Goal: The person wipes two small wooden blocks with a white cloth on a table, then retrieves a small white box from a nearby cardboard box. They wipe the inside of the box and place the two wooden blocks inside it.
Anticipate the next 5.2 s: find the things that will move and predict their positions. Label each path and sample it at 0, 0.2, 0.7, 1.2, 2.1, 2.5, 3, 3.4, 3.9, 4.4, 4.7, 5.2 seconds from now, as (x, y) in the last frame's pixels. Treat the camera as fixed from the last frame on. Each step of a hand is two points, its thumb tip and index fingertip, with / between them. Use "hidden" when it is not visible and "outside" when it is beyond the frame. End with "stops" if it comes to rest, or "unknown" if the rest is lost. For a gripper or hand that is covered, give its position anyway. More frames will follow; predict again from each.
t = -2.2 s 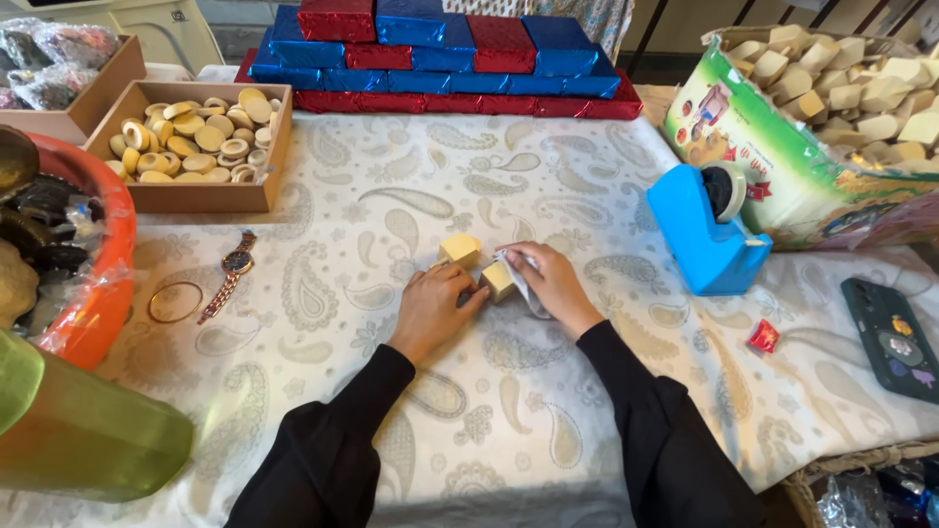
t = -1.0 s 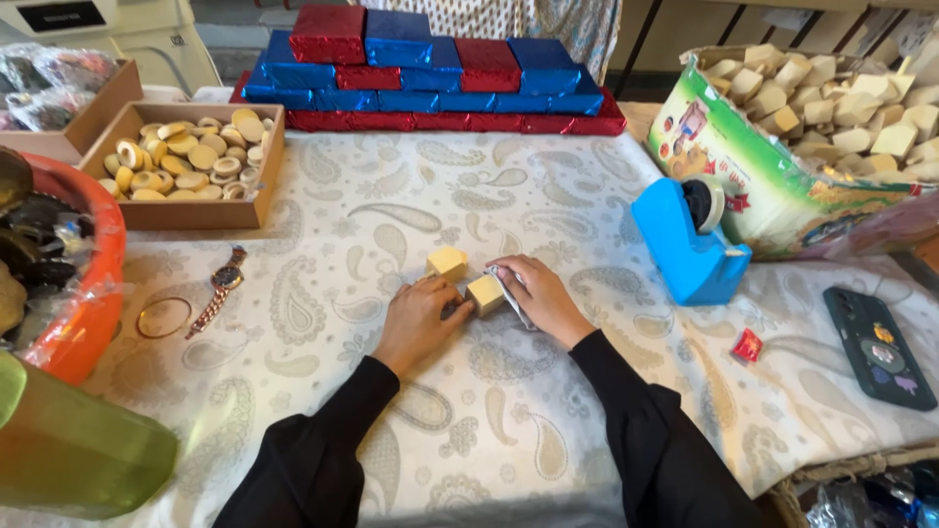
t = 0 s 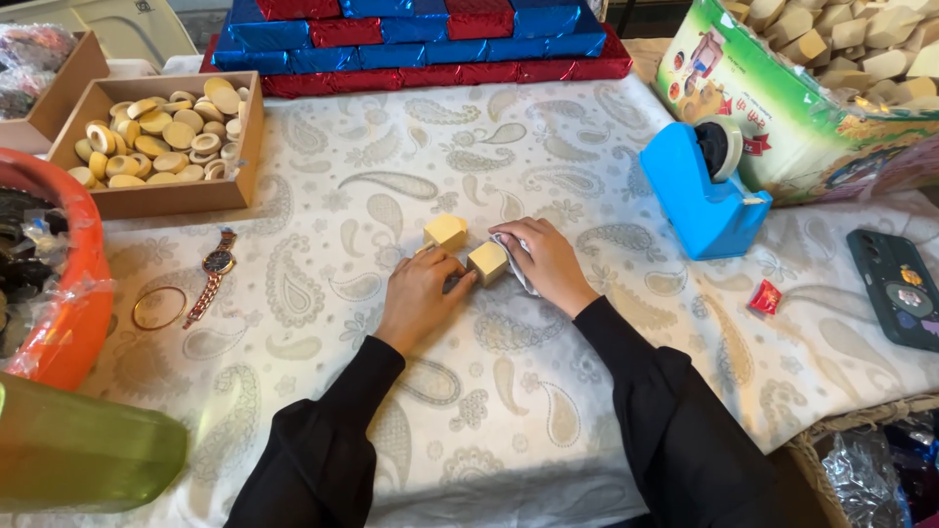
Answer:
white cloth: (516, 263) (511, 256) (506, 266) (522, 251) (505, 260) (522, 262) (533, 264) (470, 258) (486, 263) (493, 270) (505, 265) (518, 250)
right hand: (504, 237)/(494, 234) (507, 229)/(497, 221) (489, 245)/(476, 235) (519, 229)/(511, 214) (493, 243)/(483, 231) (515, 239)/(507, 229) (528, 244)/(512, 226) (479, 265)/(466, 246) (476, 278)/(467, 248) (489, 286)/(479, 253) (487, 270)/(501, 254) (512, 222)/(505, 211)

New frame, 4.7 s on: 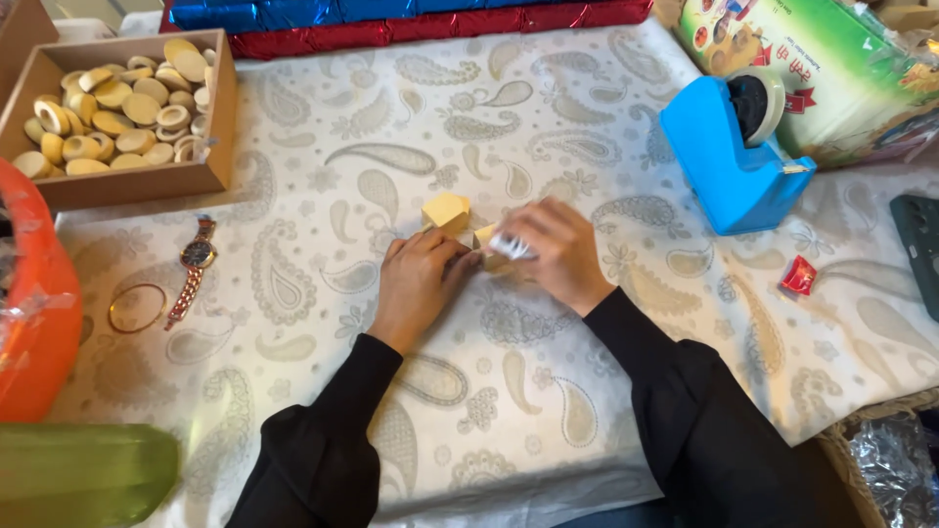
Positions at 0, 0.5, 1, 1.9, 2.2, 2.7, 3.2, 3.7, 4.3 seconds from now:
small wooden block with peg: (490, 243) (495, 244) (492, 248) (509, 267) (509, 267) (509, 267) (503, 258) (498, 251) (499, 248)
white cloth: (509, 246) (524, 229) (518, 247) (528, 228) (499, 253) (522, 235) (483, 246) (518, 221) (538, 205)
left hand: (474, 258)/(463, 257) (475, 259)/(466, 259) (477, 267)/(464, 261) (486, 281)/(472, 276) (480, 276)/(465, 271) (490, 283)/(476, 274) (475, 265)/(463, 266) stops
right hand: (490, 252)/(504, 235) (516, 199)/(508, 185) (496, 221)/(487, 213) (511, 203)/(527, 213) (480, 263)/(481, 246) (501, 233)/(518, 235) (485, 243)/(477, 237) (491, 212)/(485, 203) (518, 193)/(511, 180)

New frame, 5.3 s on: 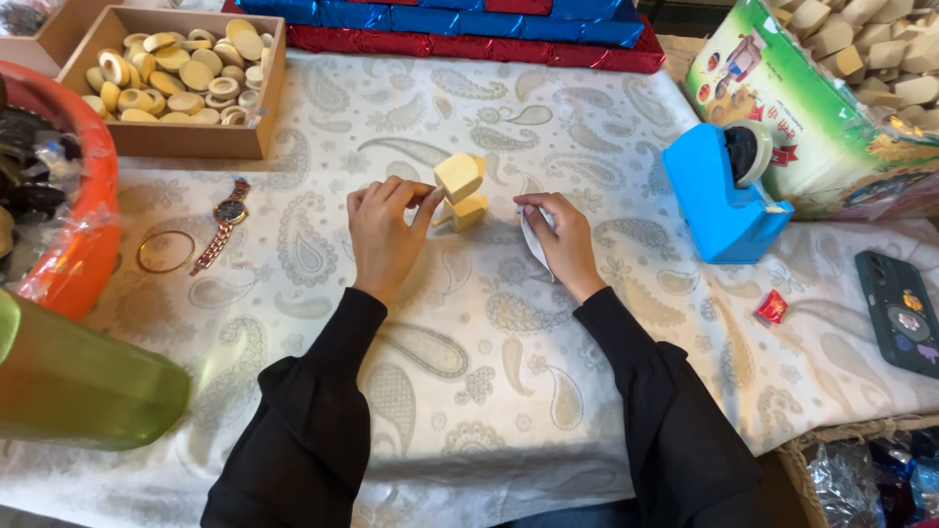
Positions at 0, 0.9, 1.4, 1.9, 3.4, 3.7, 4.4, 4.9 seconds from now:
small wooden block with peg: (458, 176) (469, 192) (470, 187) (470, 187) (484, 188) stops
small wooden block with peg: (467, 211) (467, 211) (467, 211) (475, 212) (483, 217) stops
white cloth: (536, 242) (529, 242) (529, 245) (527, 241) (519, 251) stops
left hand: (444, 200)/(434, 203) (448, 205)/(435, 206) (450, 209)/(431, 199) (458, 230)/(442, 230) (474, 247)/(463, 194) (471, 245)/(463, 194) (466, 240)/(468, 222) (473, 255)/(478, 226)
right hand: (528, 209)/(520, 201) (520, 215)/(512, 207) (519, 218)/(512, 210) (520, 217)/(512, 211) (508, 233)/(502, 201) (508, 232)/(501, 201) (508, 238)/(500, 223) (506, 240)/(505, 216)

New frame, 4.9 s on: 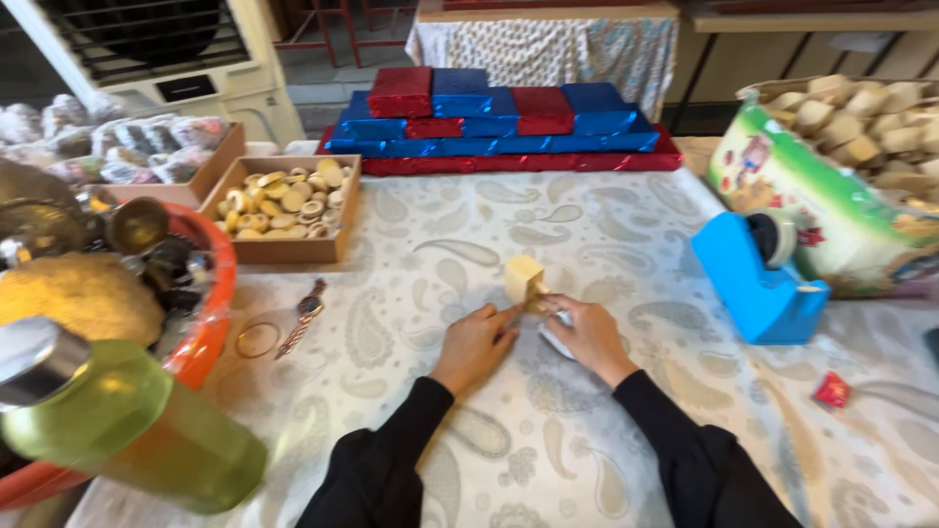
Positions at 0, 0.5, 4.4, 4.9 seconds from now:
left hand: (515, 333)/(519, 307) (521, 382)/(525, 364) outside unknown
right hand: (544, 319)/(543, 298) (550, 308)/(560, 288) unknown

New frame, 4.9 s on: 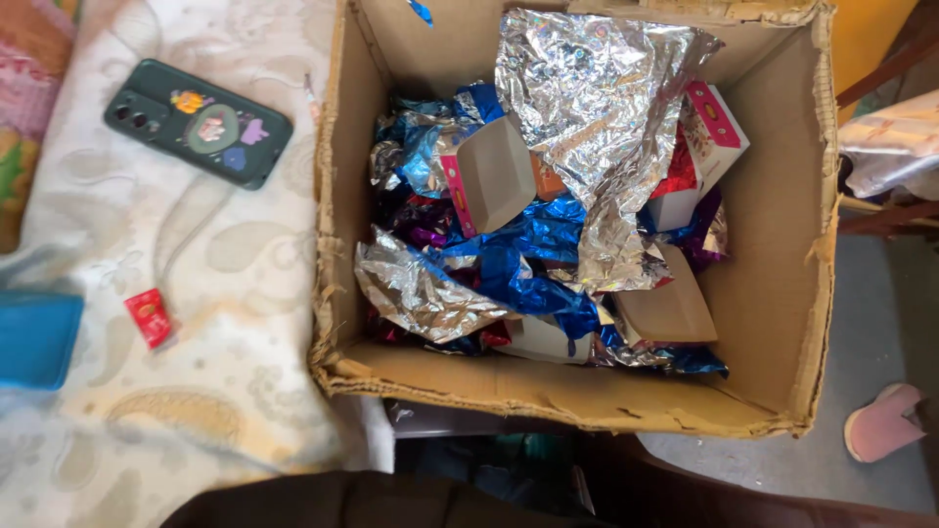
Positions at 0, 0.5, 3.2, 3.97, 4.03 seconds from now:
white cloth: hidden outside (722, 145) (708, 62) (705, 46)
small white box: hidden hidden (642, 186) (564, 101) (547, 82)

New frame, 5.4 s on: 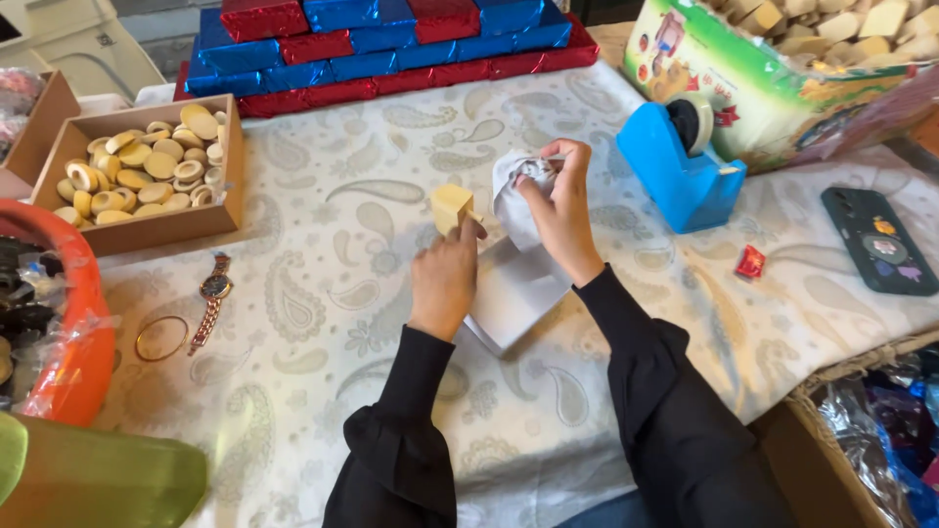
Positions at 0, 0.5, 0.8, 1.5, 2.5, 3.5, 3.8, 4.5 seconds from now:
white cloth: (518, 194) (482, 226) (475, 238) (446, 269) (453, 253) (450, 283) (485, 249) (493, 263)
small white box: (514, 293) (470, 269) (464, 262) (473, 262) (465, 261) (471, 260) stops
left hand: (471, 259)/(478, 235) (470, 288)/(422, 212) (465, 305)/(410, 213) (457, 311)/(407, 212) (457, 315)/(405, 219) (458, 320)/(413, 226) stops
right hand: (525, 177)/(547, 148) (475, 232)/(481, 218) (472, 246)/(474, 231) (440, 267)/(427, 250) (454, 260)/(446, 243) (462, 285)/(442, 291) (488, 244)/(472, 243) (513, 258)/(486, 265)

